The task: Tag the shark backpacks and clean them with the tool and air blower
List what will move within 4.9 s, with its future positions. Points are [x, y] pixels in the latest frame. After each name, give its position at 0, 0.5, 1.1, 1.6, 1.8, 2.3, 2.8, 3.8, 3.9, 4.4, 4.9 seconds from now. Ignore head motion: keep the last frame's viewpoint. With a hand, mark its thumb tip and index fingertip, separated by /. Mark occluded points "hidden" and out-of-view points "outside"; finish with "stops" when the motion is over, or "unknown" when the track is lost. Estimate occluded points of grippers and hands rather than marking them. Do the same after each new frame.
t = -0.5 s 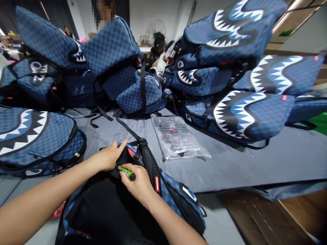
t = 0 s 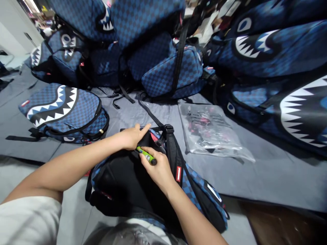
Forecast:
blue checkered shark backpack: [153, 185] [139, 173] [156, 198] [155, 191] [153, 188] [152, 186] [147, 178] [149, 197] [151, 194] [142, 194] [141, 188]
green pen-shaped tool: [147, 156] [149, 158] [151, 165] [145, 158] [145, 159] [158, 167] [216, 159] [266, 190] [251, 189] [150, 161] [142, 159]
small black and pink tag card: hidden hidden hidden hidden hidden hidden hidden [222, 170] [206, 169] hidden hidden
left hand: [136, 145]/[150, 126] [138, 153]/[152, 126] [134, 155]/[149, 127] [131, 148]/[149, 127] [131, 147]/[149, 127] [132, 146]/[149, 127] [137, 152]/[148, 125] [151, 160]/[154, 149] [147, 171]/[149, 165] [126, 159]/[124, 143] [127, 159]/[124, 144]
right hand: [142, 156]/[139, 150] [141, 157]/[138, 152] [146, 163]/[143, 156] [141, 159]/[138, 152] [142, 158]/[139, 151] [151, 167]/[149, 158] [222, 162]/[216, 158] [236, 172]/[231, 173] [217, 172]/[214, 174] [154, 162]/[144, 160] [147, 161]/[142, 159]

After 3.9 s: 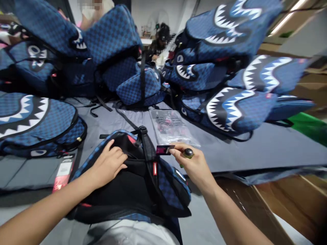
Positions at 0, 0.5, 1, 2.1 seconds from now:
blue checkered shark backpack: [130, 182] [123, 185] [122, 181] [123, 178]
green pen-shaped tool: [187, 154] [129, 157] [122, 157] [119, 157]
left hand: [126, 163]/[128, 160] [106, 158]/[104, 143] [107, 158]/[104, 144] [105, 161]/[100, 146]
right hand: [169, 149]/[170, 152] [132, 156]/[124, 157] [126, 157]/[122, 158] [126, 159]/[124, 157]

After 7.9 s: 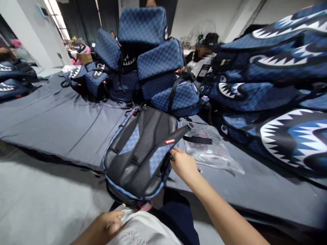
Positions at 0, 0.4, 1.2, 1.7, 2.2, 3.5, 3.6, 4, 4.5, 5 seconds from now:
blue checkered shark backpack: [142, 153] [149, 162] [147, 162] [146, 157] [146, 151] [145, 153] [145, 154] [147, 155] [132, 168] [174, 182]
green pen-shaped tool: [172, 157] [201, 185] [180, 169] [183, 173] [200, 164] [193, 165] [192, 165] [192, 165] [216, 214] [202, 204]
left hand: [124, 215]/[130, 212] [142, 176]/[143, 158] [176, 140]/[167, 133] [168, 153]/[168, 147] [170, 156]/[168, 154] [172, 157]/[168, 157] [172, 157]/[168, 157] [170, 158]/[169, 158] [174, 168]/[168, 169] [164, 166]/[165, 163]
right hand: [175, 157]/[170, 155] [177, 167]/[175, 164] [175, 169]/[179, 164] [178, 170]/[180, 168] [187, 159]/[187, 157] [181, 159]/[181, 161] [181, 158]/[181, 160] [181, 158]/[180, 161] [196, 189]/[201, 180] [199, 190]/[191, 183]

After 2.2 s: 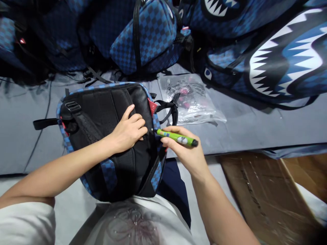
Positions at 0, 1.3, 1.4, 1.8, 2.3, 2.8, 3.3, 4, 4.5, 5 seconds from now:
blue checkered shark backpack: [112, 140] [113, 142] [112, 142] [115, 143] outside [149, 169] [164, 151] [158, 173] [145, 168] [137, 161]
green pen-shaped tool: [177, 137] [171, 136] [170, 137] [169, 138] outside [183, 186] [159, 158] [171, 167] [158, 149] [162, 149]
left hand: [144, 134]/[141, 133] [146, 135]/[143, 135] [146, 134]/[143, 135] [145, 136]/[143, 136] [123, 189]/[117, 188] [136, 153]/[136, 149] [132, 135]/[138, 109] [139, 143]/[156, 108] [144, 135]/[154, 110] [149, 135]/[171, 114]
right hand: [160, 137]/[162, 131] [156, 134]/[158, 135] [156, 133]/[157, 134] [156, 134]/[156, 136] [163, 214]/[160, 239] [178, 171]/[168, 167] [155, 160]/[151, 151] [160, 160]/[160, 146] [152, 150]/[147, 145] [155, 149]/[151, 143]

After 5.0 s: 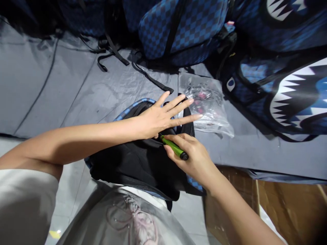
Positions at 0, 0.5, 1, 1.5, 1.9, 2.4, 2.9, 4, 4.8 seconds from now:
blue checkered shark backpack: [143, 153] [141, 152] [141, 149] [139, 149] [136, 147] [136, 147] [137, 147] [143, 155] [156, 166]
green pen-shaped tool: [175, 148] [177, 147] [174, 145] [170, 146] [171, 145] [171, 146] [170, 146] [162, 144] [155, 140]
left hand: [162, 130]/[196, 115] [162, 129]/[192, 112] [162, 128]/[190, 110] [164, 129]/[189, 111] [162, 129]/[189, 111] [164, 131]/[191, 111] [165, 128]/[187, 109] [147, 129]/[174, 96] [131, 119]/[159, 95]
right hand: [167, 146]/[163, 139] [169, 145]/[164, 138] [165, 144]/[163, 140] [163, 142]/[163, 139] [162, 141]/[162, 139] [161, 140]/[161, 139] [162, 140]/[161, 137] [155, 139]/[153, 134] [150, 139]/[146, 133]

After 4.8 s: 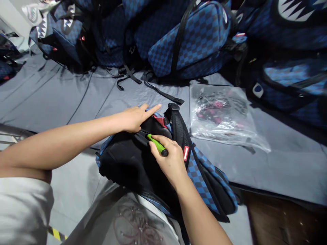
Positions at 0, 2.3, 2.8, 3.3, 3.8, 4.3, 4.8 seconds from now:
blue checkered shark backpack: [158, 170] [136, 142] [137, 142] [143, 155] [150, 163] [152, 164] [154, 163]
green pen-shaped tool: [157, 144] hidden hidden [157, 143] [150, 140] [154, 141] [153, 141]
left hand: [138, 126]/[161, 105] [146, 127]/[158, 106] [147, 126]/[159, 106] [145, 129]/[158, 108] [139, 127]/[158, 107] stops

